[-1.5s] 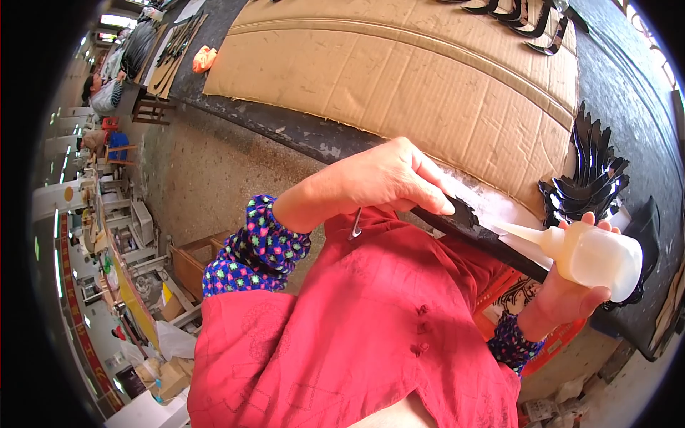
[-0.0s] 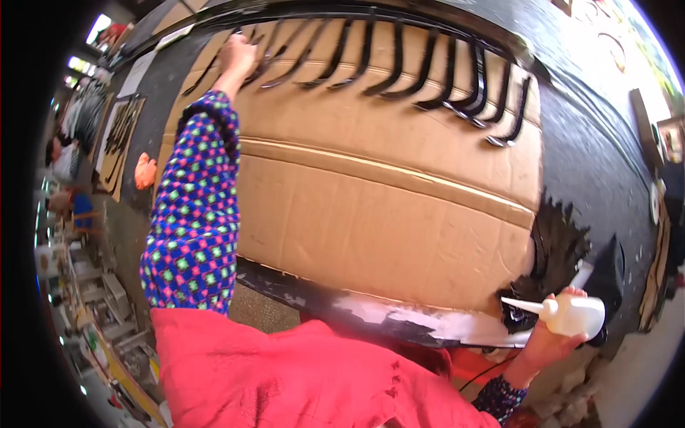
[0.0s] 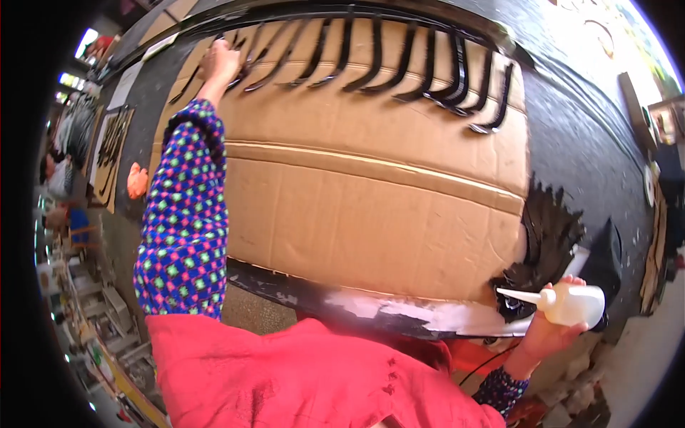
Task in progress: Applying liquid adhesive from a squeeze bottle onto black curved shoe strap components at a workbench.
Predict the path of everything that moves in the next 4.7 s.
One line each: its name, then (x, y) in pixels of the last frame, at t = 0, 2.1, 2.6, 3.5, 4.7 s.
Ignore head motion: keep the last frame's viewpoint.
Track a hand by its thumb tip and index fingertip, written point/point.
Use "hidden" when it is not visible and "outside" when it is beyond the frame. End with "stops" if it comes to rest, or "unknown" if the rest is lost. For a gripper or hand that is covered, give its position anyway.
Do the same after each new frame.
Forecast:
translucent glue squeeze bottle: (569, 304) (576, 351) (555, 345) hidden (534, 358)
black curved shoe strap: (231, 66) (208, 135) hidden hidden hidden
black curved shoe strap: hidden (499, 251) (385, 350) (375, 368) (370, 371)
left hand: (237, 51)/(225, 44) (518, 249)/(515, 212) (401, 353)/(406, 349) (401, 381)/(399, 375) (406, 384)/(396, 383)
right hand: (585, 330)/(584, 281) (585, 378)/(595, 332) (569, 382)/(572, 310) unknown

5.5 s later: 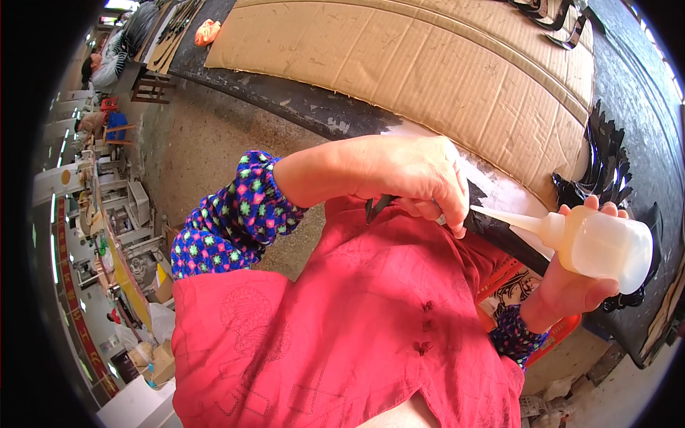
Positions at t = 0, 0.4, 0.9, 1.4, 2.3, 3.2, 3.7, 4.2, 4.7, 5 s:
translucent glue squeeze bottle: (600, 246) (600, 249) (598, 253) (596, 256) (596, 255) (597, 254) (588, 244) (571, 211) hidden hidden
black curved shoe strap: (423, 199) (424, 197) (425, 195) (427, 192) (428, 192) (429, 191) (395, 186) (370, 196) (377, 199) (376, 204)
left hand: (461, 231)/(449, 230) (459, 226)/(452, 228) (460, 222)/(451, 226) (460, 220)/(454, 220) (464, 218)/(459, 219) (461, 217)/(458, 220) (453, 203)/(443, 210) (422, 208)/(413, 211) (438, 212)/(425, 217) (437, 220)/(420, 226)

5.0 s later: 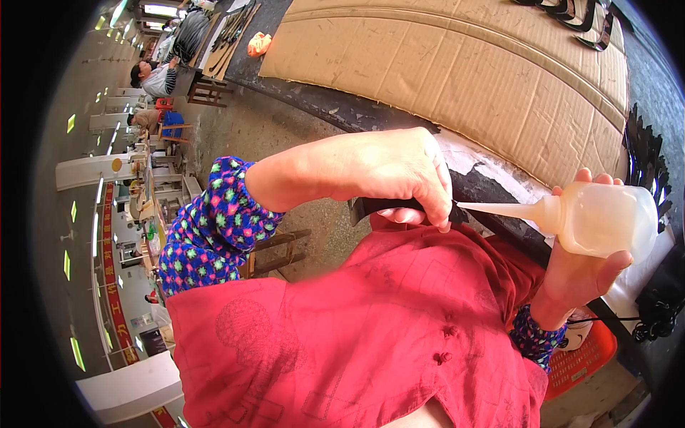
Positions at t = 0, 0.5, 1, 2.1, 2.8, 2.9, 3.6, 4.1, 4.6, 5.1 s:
translucent glue squeeze bottle: hidden hidden hidden hidden (659, 221) (651, 191) (633, 162) (638, 157) (642, 373) (649, 353)
black curved shoe strap: (398, 204) (396, 207) (394, 200) hidden (251, 48) (249, 24) outside outside stops

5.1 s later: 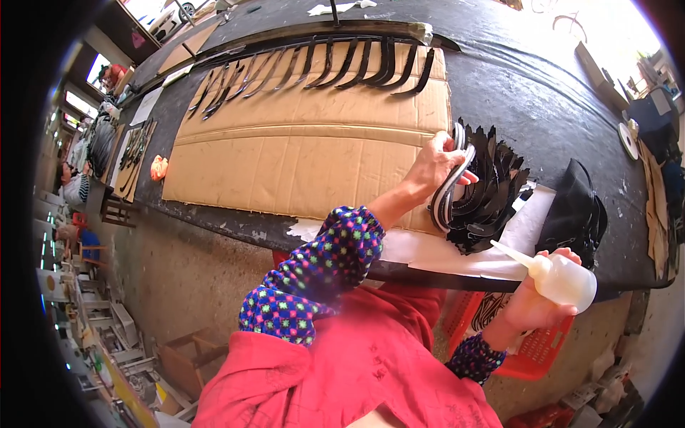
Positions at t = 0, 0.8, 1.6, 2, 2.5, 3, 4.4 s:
translucent glue squeeze bottle: (563, 280) (494, 216) (389, 187) (387, 193) (356, 179) (359, 179) (397, 190)
black curved shoe strap: (445, 188) (339, 162) (283, 160) (235, 180) (289, 179) (221, 214) (269, 236)
black curved shoe strap: (451, 177) (298, 188) stops
left hand: (465, 153)/(461, 152) (341, 166)/(350, 152) (271, 144)/(296, 138) (217, 160)/(237, 141) (269, 155)/(287, 154) (214, 187)/(232, 188) (276, 231)/(283, 234)
right hand: (575, 315)/(580, 260) (527, 241)/(508, 186) (412, 179)/(394, 160) (420, 185)/(380, 168) (380, 163)/(349, 157) (386, 162)/(358, 154) (409, 211)/(408, 151)

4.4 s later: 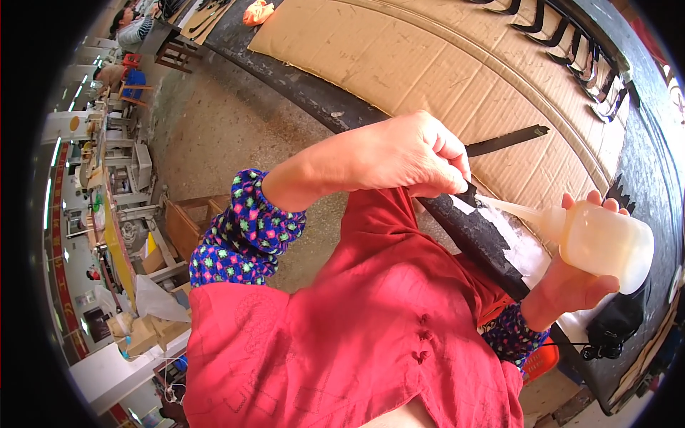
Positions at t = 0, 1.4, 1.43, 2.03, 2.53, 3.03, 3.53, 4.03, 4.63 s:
left hand: (462, 189)/(458, 192) (468, 194)/(464, 196) (468, 194)/(464, 196) (469, 189)/(465, 192) (471, 204)/(467, 206) (471, 209)/(468, 210) (472, 207)/(466, 210) (475, 203)/(470, 207) (478, 194)/(471, 199)

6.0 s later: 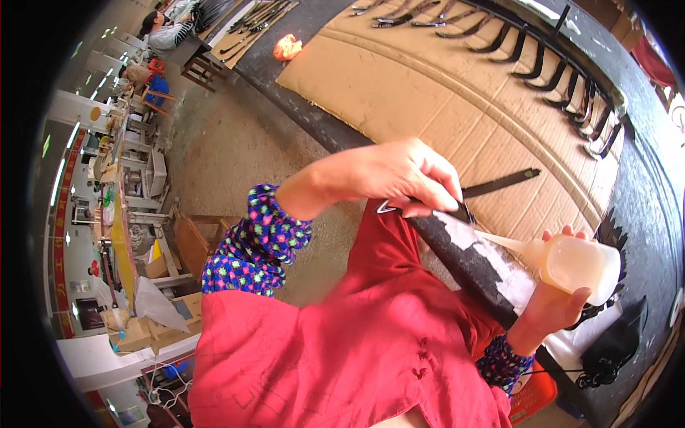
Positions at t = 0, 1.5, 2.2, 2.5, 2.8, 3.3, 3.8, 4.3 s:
translucent glue squeeze bottle: (576, 266) hidden hidden hidden hidden hidden hidden (497, 321)
black curved shoe strap: (423, 203) (353, 13) stops
crumpled orange cloth: (287, 47) (285, 66) (293, 59) (272, 120) (279, 235) (322, 310) (329, 306) (319, 294)
left hand: (453, 208)/(451, 212) (280, 26)/(278, 35) (294, 30)/(292, 46) (270, 60)/(280, 84) (279, 152)/(302, 179) (341, 208)/(371, 222) (327, 210)/(339, 199) (294, 190)/(324, 185)
right hand: (593, 297)/(590, 238) (589, 250)/(592, 244) (591, 216)/(602, 214) (590, 203)/(602, 197) (567, 213)/(587, 202) (371, 279)/(378, 242) (358, 284)/(359, 263) (381, 272)/(371, 242)

